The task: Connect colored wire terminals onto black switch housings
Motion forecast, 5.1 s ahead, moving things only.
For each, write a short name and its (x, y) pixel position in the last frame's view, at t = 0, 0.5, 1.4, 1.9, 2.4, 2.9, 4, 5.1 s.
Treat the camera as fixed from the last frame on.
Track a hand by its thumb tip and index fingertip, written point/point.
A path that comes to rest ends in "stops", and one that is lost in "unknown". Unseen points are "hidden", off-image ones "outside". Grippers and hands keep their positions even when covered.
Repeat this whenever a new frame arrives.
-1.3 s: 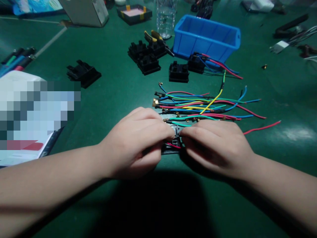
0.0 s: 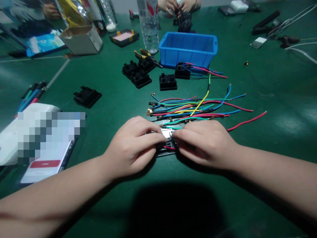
black switch housing: (166, 145) (166, 143) (162, 142) (162, 142) (163, 142) (163, 142) (163, 140) (163, 139)
left hand: (153, 141)/(167, 141) (153, 140)/(164, 140) (149, 136)/(147, 139) (149, 134)/(148, 137) stops
right hand: (178, 142)/(176, 141) (178, 142)/(176, 141) (179, 142)/(176, 141) (179, 140)/(176, 140) (177, 134)/(179, 130) (177, 134)/(180, 133) (178, 132)/(179, 132) (177, 132)/(174, 126)

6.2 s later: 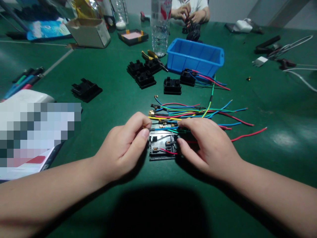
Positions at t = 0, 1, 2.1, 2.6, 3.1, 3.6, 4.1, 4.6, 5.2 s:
blue wire with brass terminal: (174, 128) (172, 126) (181, 146) (171, 172) (171, 173) (176, 164) (169, 150) (180, 140) (178, 142)
left hand: (147, 129)/(148, 136) (128, 107)/(131, 120) (132, 125)/(132, 143) (149, 157)/(149, 167) (154, 159)/(152, 168) (152, 135)/(160, 135) (157, 146)/(162, 145) (159, 146)/(164, 137) (157, 144)/(162, 136)
right hand: (180, 139)/(177, 129) (184, 138)/(175, 130) (188, 144)/(177, 132) (179, 171)/(172, 164) (179, 177)/(182, 178) (179, 172)/(186, 172) (179, 161)/(174, 152) (185, 150)/(183, 146) (191, 151)/(177, 137)

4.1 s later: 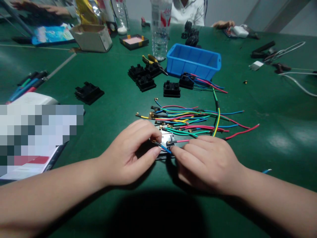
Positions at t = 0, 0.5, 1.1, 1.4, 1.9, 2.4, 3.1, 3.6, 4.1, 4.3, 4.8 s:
blue wire with brass terminal: (168, 151) (178, 141) (177, 143) (192, 167) (172, 140) (175, 133) (174, 136) (174, 136) (175, 137) (177, 137) (166, 139)
left hand: (157, 147)/(161, 146) (159, 147)/(164, 138) (157, 146)/(162, 137) (155, 147)/(161, 136) (155, 146)/(161, 136) (150, 139)/(154, 134) (154, 140)/(156, 134) (159, 140)/(156, 135) (158, 140)/(157, 136) stops
right hand: (178, 162)/(173, 153) (183, 151)/(182, 147) (189, 151)/(176, 138) (182, 164)/(170, 157) (186, 146)/(175, 137) (185, 140)/(176, 130) (184, 142)/(177, 139) (184, 142)/(178, 140) (182, 142)/(179, 139) (182, 144)/(174, 135) (180, 148)/(168, 140)

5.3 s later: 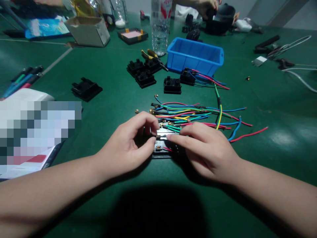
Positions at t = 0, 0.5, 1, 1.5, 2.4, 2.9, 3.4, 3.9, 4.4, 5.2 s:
black switch housing: (163, 145) (163, 146) (164, 147) (164, 147) (164, 147) (164, 147) (164, 147) (162, 146) (162, 139) (164, 136)
left hand: (154, 137)/(157, 133) (156, 135)/(158, 132) (158, 138)/(160, 136) (153, 138)/(158, 136) (155, 136)/(160, 135) (156, 136)/(161, 135) (157, 137)/(162, 135) (156, 135)/(159, 128) (157, 131)/(159, 125) (159, 135)/(160, 123)

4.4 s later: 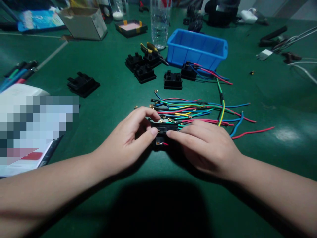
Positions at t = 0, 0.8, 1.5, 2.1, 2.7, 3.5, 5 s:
black switch housing: (162, 136) (164, 133) (162, 134) (164, 136) (166, 139) stops
blue wire with brass terminal: (165, 134) (166, 135) (177, 140) (181, 146) (175, 149) stops
left hand: (157, 127)/(159, 121) (159, 132)/(160, 119) (159, 137)/(164, 116) (157, 145)/(168, 119) (157, 146)/(169, 126) (154, 145)/(169, 127) (155, 148)/(176, 131)
right hand: (182, 143)/(168, 136) (181, 146)/(168, 136) (179, 144)/(172, 125) (179, 147)/(173, 119) (181, 143)/(173, 126) stops

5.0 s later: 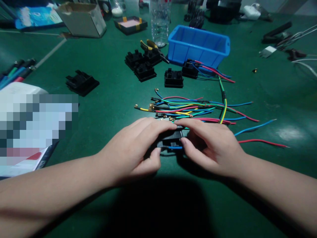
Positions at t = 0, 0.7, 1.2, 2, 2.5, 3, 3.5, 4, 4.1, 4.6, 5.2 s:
black switch housing: (169, 138) (169, 138) (169, 138) (167, 134) (162, 135) (164, 144) (163, 144) (164, 142) stops
blue wire with brass terminal: (177, 147) (178, 148) (178, 147) (175, 143) (176, 137) (175, 135) stops
left hand: (156, 148)/(177, 131) (156, 148)/(176, 129) (156, 149)/(174, 129) (158, 141)/(172, 123) (158, 133)/(165, 121) (159, 132)/(163, 132) (153, 128)/(155, 135) (155, 128)/(154, 131) (155, 127)/(154, 130) stops
right hand: (183, 140)/(173, 127) (183, 140)/(171, 126) (183, 141)/(171, 125) (182, 141)/(177, 135) (180, 143)/(181, 144) (180, 141)/(180, 141) (180, 141)/(180, 142) (181, 139)/(185, 142) stops

